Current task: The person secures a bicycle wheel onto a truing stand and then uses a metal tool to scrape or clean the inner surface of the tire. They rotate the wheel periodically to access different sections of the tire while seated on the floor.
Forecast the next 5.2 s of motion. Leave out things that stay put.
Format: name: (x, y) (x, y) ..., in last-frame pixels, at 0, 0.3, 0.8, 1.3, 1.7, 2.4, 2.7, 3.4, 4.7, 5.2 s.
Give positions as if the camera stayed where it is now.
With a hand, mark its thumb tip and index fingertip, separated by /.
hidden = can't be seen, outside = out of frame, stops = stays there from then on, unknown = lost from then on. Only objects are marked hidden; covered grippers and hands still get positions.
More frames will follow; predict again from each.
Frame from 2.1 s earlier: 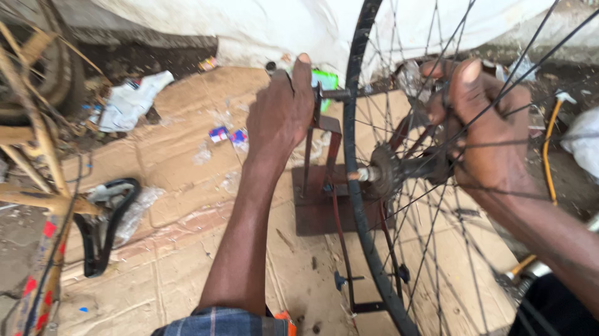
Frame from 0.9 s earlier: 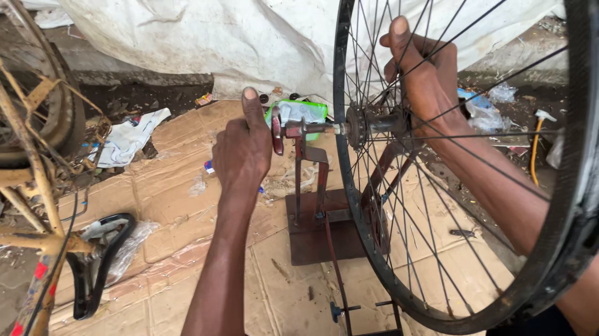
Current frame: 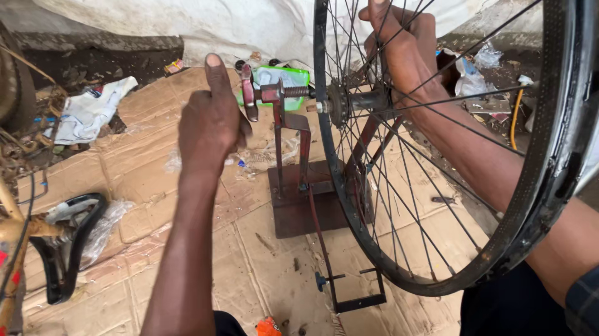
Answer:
black spoked bicycle wheel: (373, 103) (371, 100) (378, 101) (375, 101) (377, 98) (377, 96) (375, 95) (372, 92) (372, 98) (347, 95)
silver and red truing stand handwheel: (249, 93) (250, 95) (252, 103) (246, 106) (249, 100) (245, 103) (243, 100) (238, 103) hidden (220, 117)
left hand: (209, 56)/(241, 128) (208, 60)/(239, 125) (204, 60)/(244, 129) (195, 58)/(227, 102) (194, 63)/(235, 128) (192, 66)/(234, 133) (194, 63)/(232, 130) (172, 61)/(223, 115) (357, 41)/(310, 40) (320, 65)/(311, 78)
right hand: (375, 10)/(363, 30) (378, 8)/(367, 28) outside/(377, 20) outside/(386, 10) outside/(382, 14) outside/(382, 16) outside/(386, 10) outside/(385, 9) outside/(345, 32) (325, 67)/outside

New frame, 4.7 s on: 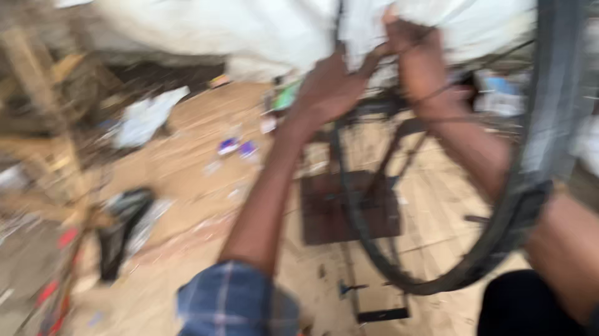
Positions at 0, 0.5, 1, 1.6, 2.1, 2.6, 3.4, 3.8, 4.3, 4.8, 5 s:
black spoked bicycle wheel: (393, 105) (370, 99) (376, 96) (379, 98) (385, 102) (380, 92) (390, 88) (386, 95) (385, 107) (389, 105) (381, 108)
rusty scalloped truing stand handwheel: hidden hidden (467, 97) hidden hidden hidden hidden hidden (484, 95) hidden hidden
left hand: (382, 52)/(338, 49) (347, 71)/(336, 83) (349, 78)/(340, 85) (348, 71)/(346, 83) (351, 81)/(348, 88) (341, 67)/(338, 69) (355, 72)/(350, 78) (354, 75)/(348, 81) (366, 86)/(353, 85) (358, 85)/(349, 73) (360, 86)/(348, 80)
right hand: (378, 11)/(372, 43) (352, 70)/(362, 4) (441, 82)/(443, 70) (465, 84)/(461, 69) (478, 58)/(467, 76) (526, 45)/(525, 23) (448, 119)/(459, 120) (494, 59)/(480, 94) (469, 79)/(454, 76) (486, 88)/(469, 98) (492, 86)/(472, 76)

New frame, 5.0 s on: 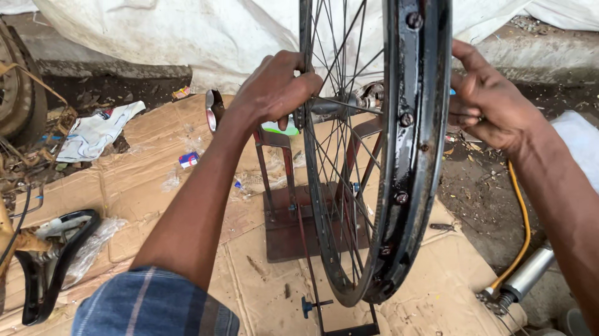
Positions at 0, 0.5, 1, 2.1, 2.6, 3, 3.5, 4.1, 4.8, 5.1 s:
black spoked bicycle wheel: (342, 105) (348, 91) (339, 95) (345, 99) (347, 97) (350, 96) (352, 96) (348, 100) (355, 103) (355, 101)
rusty scalloped truing stand handwheel: hidden hidden hidden hidden (429, 83) (431, 85) (443, 85) hidden hidden hidden
left hand: (318, 84)/(310, 81) (309, 74)/(308, 78) (306, 76)/(304, 77) (315, 78)/(307, 81) (326, 66)/(316, 56) (316, 73)/(307, 67) (327, 86)/(310, 65) (340, 112)/(311, 59) (318, 146)/(336, 98) (307, 136)/(336, 105)
right hand: (444, 80)/(427, 73) (454, 67)/(435, 71) (461, 89)/(456, 59) (454, 76)/(444, 89) (433, 105)/(423, 89) (449, 80)/(438, 69) (449, 59)/(428, 91) (452, 54)/(439, 95) (432, 72)/(429, 85) (434, 66)/(429, 73)

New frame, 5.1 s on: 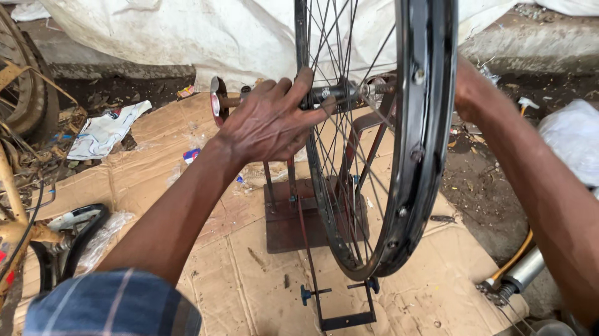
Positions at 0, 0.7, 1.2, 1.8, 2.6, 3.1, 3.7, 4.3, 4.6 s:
silver and red truing stand handwheel: (219, 101) (221, 84) (228, 98) (222, 96) (229, 102) (234, 92) (227, 97) (228, 108) (223, 109)
left hand: (304, 132)/(330, 101) (245, 43)/(231, 66) (247, 64)/(237, 87) (231, 51)/(229, 89) (231, 50)/(241, 74) (255, 45)/(243, 76) (251, 28)/(233, 69) (241, 86)/(211, 70) (295, 225)/(297, 242)
right hand: (424, 61)/(421, 69) (422, 65)/(415, 73) (433, 72)/(419, 79) (420, 67)/(413, 82) (428, 50)/(419, 67) (422, 48)/(412, 73) (423, 64)/(410, 65) (429, 80)/(415, 80) (384, 251)/(390, 250)

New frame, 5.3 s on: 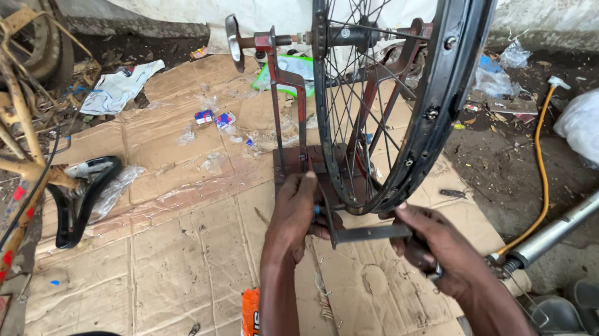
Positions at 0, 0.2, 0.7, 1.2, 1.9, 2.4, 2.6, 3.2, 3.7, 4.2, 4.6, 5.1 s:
round metal spoke wrench: (435, 273) (428, 268) (427, 271) (422, 277) (403, 267) (416, 276) (419, 270) (415, 266) (419, 263) (421, 264) (420, 265) (428, 266)
U-shaped truing stand gauge arm: (373, 233) (371, 234) (369, 240) (366, 241) (344, 230) (356, 241) (362, 241) (360, 239) (354, 234) (362, 233) stops
left hand: (311, 172)/(321, 182) (314, 167)/(327, 181) (328, 183)/(330, 193) (265, 249)/(256, 254) (268, 267)/(260, 275) (263, 261)/(256, 270) (257, 252)/(251, 261) (289, 164)/(296, 181) (312, 182)/(311, 202) (278, 181)/(308, 216) (275, 181)/(300, 233) (303, 159)/(301, 139)
right hand: (399, 205)/(393, 225) (400, 206)/(395, 225) (397, 211)/(381, 225) (415, 207)/(389, 229) (401, 195)/(367, 212) (406, 202)/(381, 228) (399, 207)/(388, 219) (401, 202)/(391, 215) (400, 201)/(394, 212) (402, 201)/(400, 217) (401, 202)/(398, 219) (432, 194)/(401, 211)

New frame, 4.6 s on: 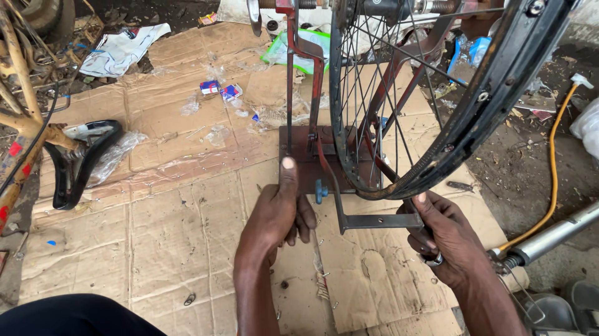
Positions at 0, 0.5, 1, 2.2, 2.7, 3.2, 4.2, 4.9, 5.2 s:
black spoked bicycle wheel: (398, 23) (398, 23) (409, 75) (398, 77) (398, 77) (398, 77) (448, 70) (419, 62) (407, 64)
round metal spoke wrench: (431, 258) (437, 260) (442, 216) (428, 237) (427, 237) (425, 229) (430, 198) (426, 207) (425, 206)
U-shaped truing stand gauge arm: (381, 221) (379, 225) (382, 218) (405, 235) (390, 239) (379, 232) (400, 231) stops
left hand: (286, 160)/(307, 217) (324, 136)/(321, 114) (387, 135)/(405, 124) (346, 190)/(334, 163) (320, 186)/(317, 180) (329, 195)/(323, 191) (521, 127)/(445, 109) (464, 140)/(416, 168) (412, 182)/(407, 187)
right hand: (418, 191)/(412, 209) (449, 186)/(414, 202) (447, 198)/(434, 197) (431, 197)/(414, 187) (435, 195)/(413, 191) (437, 201)/(419, 198) (444, 197)/(433, 195) (439, 201)/(428, 200) (441, 202)/(428, 201)

